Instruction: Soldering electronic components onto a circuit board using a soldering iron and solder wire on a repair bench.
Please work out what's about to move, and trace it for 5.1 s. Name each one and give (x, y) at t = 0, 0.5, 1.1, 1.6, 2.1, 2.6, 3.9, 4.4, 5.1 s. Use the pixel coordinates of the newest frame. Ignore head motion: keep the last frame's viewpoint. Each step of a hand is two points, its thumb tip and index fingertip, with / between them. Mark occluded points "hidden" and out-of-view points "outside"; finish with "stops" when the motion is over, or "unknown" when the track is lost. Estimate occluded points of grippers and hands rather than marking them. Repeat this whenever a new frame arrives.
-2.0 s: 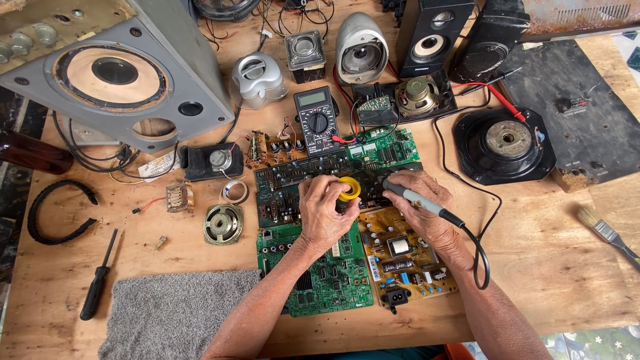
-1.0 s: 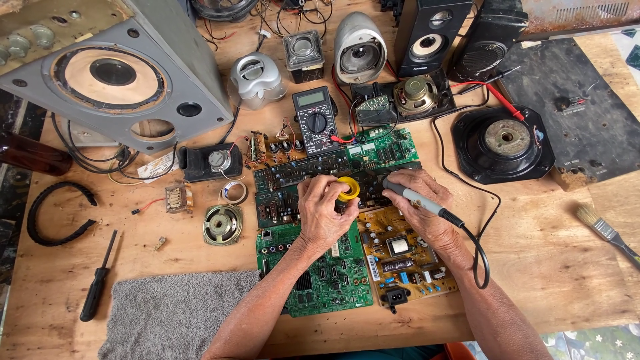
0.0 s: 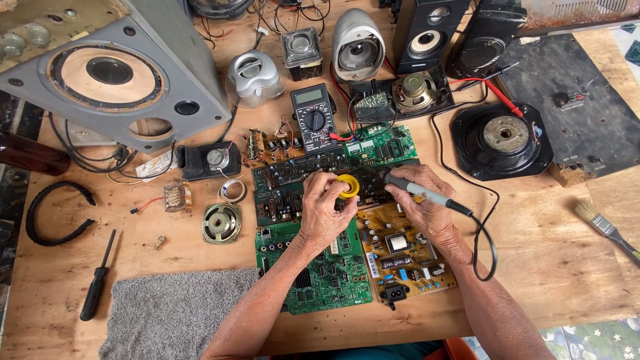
gray corded soldering iron: (416, 189) (464, 170) (459, 167) (438, 173) (434, 175) (431, 178) stops
right hand: (388, 182)/(395, 172) (434, 159)/(439, 154) (425, 159)/(431, 155) (406, 167)/(413, 159) (405, 169)/(411, 160) stops

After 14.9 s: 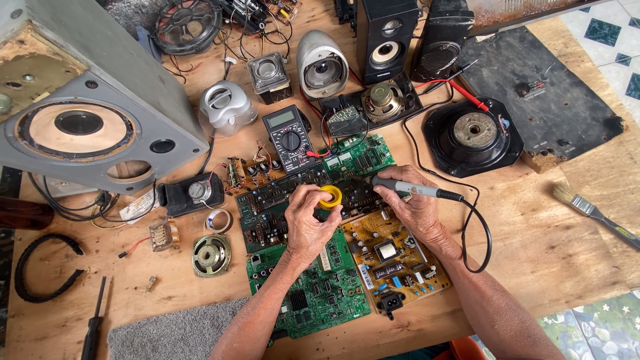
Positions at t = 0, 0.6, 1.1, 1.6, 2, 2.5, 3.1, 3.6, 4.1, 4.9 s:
yellow solder wire spool: (329, 197) (329, 197) (328, 198) (328, 198) (325, 199) (324, 199) (324, 200) (324, 200) (324, 200) (312, 192)
left hand: (338, 205)/(329, 200) (338, 206)/(329, 201) (337, 207)/(327, 202) (335, 206)/(326, 201) (334, 207)/(325, 202) (332, 207)/(323, 203) (332, 207)/(323, 203) (334, 206)/(323, 202) (333, 207)/(323, 203) (318, 198)/(312, 192)

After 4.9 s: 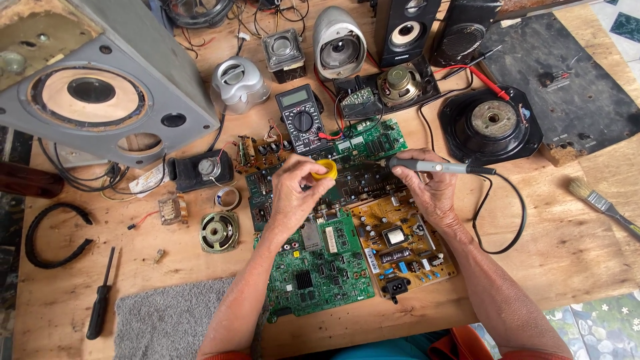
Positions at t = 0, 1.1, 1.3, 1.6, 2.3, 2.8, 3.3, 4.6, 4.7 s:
yellow solder wire spool: (324, 170) (299, 167) stops
gray corded soldering iron: (424, 166) (392, 120) (388, 119) (379, 117) (332, 109) (372, 180) (363, 206) (352, 159) (349, 157)
left hand: (330, 176)/(325, 170) (306, 177)/(301, 172) (308, 179)/(304, 175) (304, 178)/(298, 174) (308, 179)/(301, 173) stops
right hand: (394, 164)/(399, 152) (364, 128)/(366, 123) (357, 128)/(359, 124) (347, 130)/(351, 124) (322, 127)/(331, 125) (352, 177)/(342, 170) (337, 194)/(336, 184) (326, 152)/(332, 158) (324, 153)/(331, 158)

